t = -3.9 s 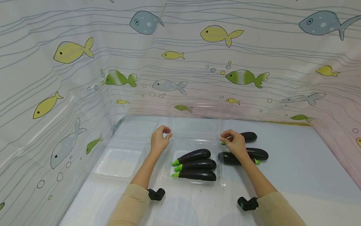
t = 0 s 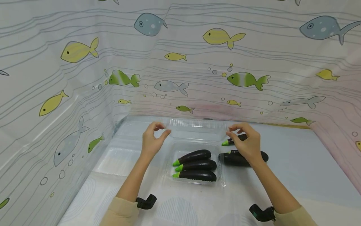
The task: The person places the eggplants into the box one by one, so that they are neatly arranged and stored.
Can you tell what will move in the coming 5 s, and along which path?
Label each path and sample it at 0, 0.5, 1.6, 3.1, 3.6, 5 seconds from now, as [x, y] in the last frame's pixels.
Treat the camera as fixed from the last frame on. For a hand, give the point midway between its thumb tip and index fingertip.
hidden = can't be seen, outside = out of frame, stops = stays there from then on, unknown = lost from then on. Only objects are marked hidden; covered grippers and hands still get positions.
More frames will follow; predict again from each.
left hand: [164, 130] [159, 140] [160, 177] [162, 175] [166, 170] [138, 169]
right hand: [227, 131] [225, 149] [223, 183] [222, 181] [220, 176] [208, 175]

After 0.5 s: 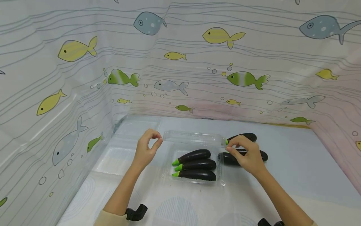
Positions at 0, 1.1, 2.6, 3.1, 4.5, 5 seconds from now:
clear plastic clamshell box: [195, 158] [195, 161] [195, 160] [195, 160] [194, 159] [202, 176]
clear plastic clamshell box: [124, 150] [124, 150] [124, 150] [124, 150] [124, 150] [134, 153]
left hand: [158, 140] [160, 177] [161, 175] [165, 169] [138, 168] [148, 170]
right hand: [225, 149] [222, 182] [221, 181] [220, 176] [208, 174] [219, 195]

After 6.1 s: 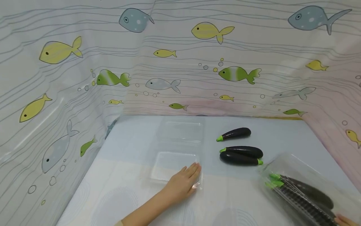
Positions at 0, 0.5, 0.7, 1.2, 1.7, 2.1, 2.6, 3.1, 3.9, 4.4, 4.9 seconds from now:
clear plastic clamshell box: [264, 170] [293, 150] [288, 141] [287, 138] stops
clear plastic clamshell box: [178, 154] [183, 153] [185, 152] [191, 151] [192, 152] [191, 151] [194, 150] [196, 149] stops
left hand: [195, 178] [200, 177] [203, 177] [212, 175] [172, 166] [163, 166] [168, 165] unknown

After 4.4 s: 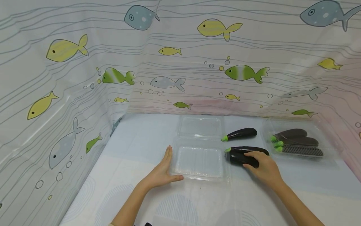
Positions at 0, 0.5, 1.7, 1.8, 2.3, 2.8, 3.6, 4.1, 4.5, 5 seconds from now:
dark eggplant with green stem: [245, 159] [249, 160] [235, 146] [232, 145] [216, 148] [200, 156] [198, 169] stops
right hand: [242, 161] [249, 163] [234, 149] [231, 149] [214, 151] [199, 159] [196, 169] [201, 160] [213, 154] [228, 151]

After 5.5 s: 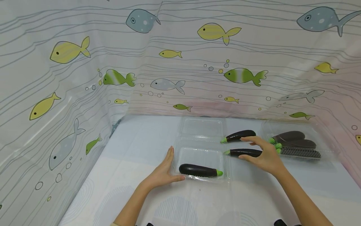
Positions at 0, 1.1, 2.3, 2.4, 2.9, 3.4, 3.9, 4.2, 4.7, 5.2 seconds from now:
dark eggplant with green stem: [247, 153] [247, 153] [252, 150] [252, 147] [245, 144] [235, 142] [221, 143] [213, 144] [203, 148] [198, 155]
right hand: [239, 149] [247, 152] [257, 153] [256, 151] [247, 147] [235, 146] [221, 146] [213, 148] [204, 152] [199, 157]

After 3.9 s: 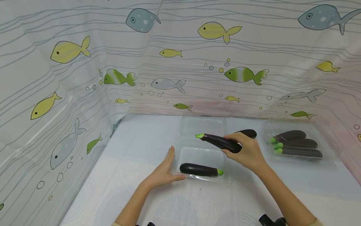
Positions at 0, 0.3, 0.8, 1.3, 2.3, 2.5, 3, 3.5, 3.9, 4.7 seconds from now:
dark eggplant with green stem: [221, 143] [213, 144] [203, 148] [198, 154] [203, 161] stops
dark eggplant with green stem: [246, 133] [246, 133] [246, 133] [246, 133] [246, 133] [246, 133] [246, 133] [246, 133] [246, 133] [239, 135]
right hand: [222, 146] [214, 148] [204, 151] [200, 157] [203, 157] [205, 155] [218, 148] [230, 142] [235, 139] [235, 135]

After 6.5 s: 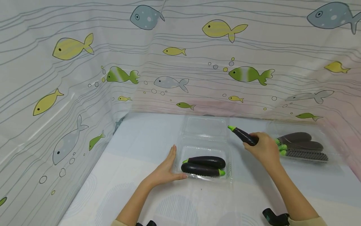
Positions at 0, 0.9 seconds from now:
dark eggplant with green stem: [245, 137] [224, 135]
right hand: [246, 141] [222, 139]

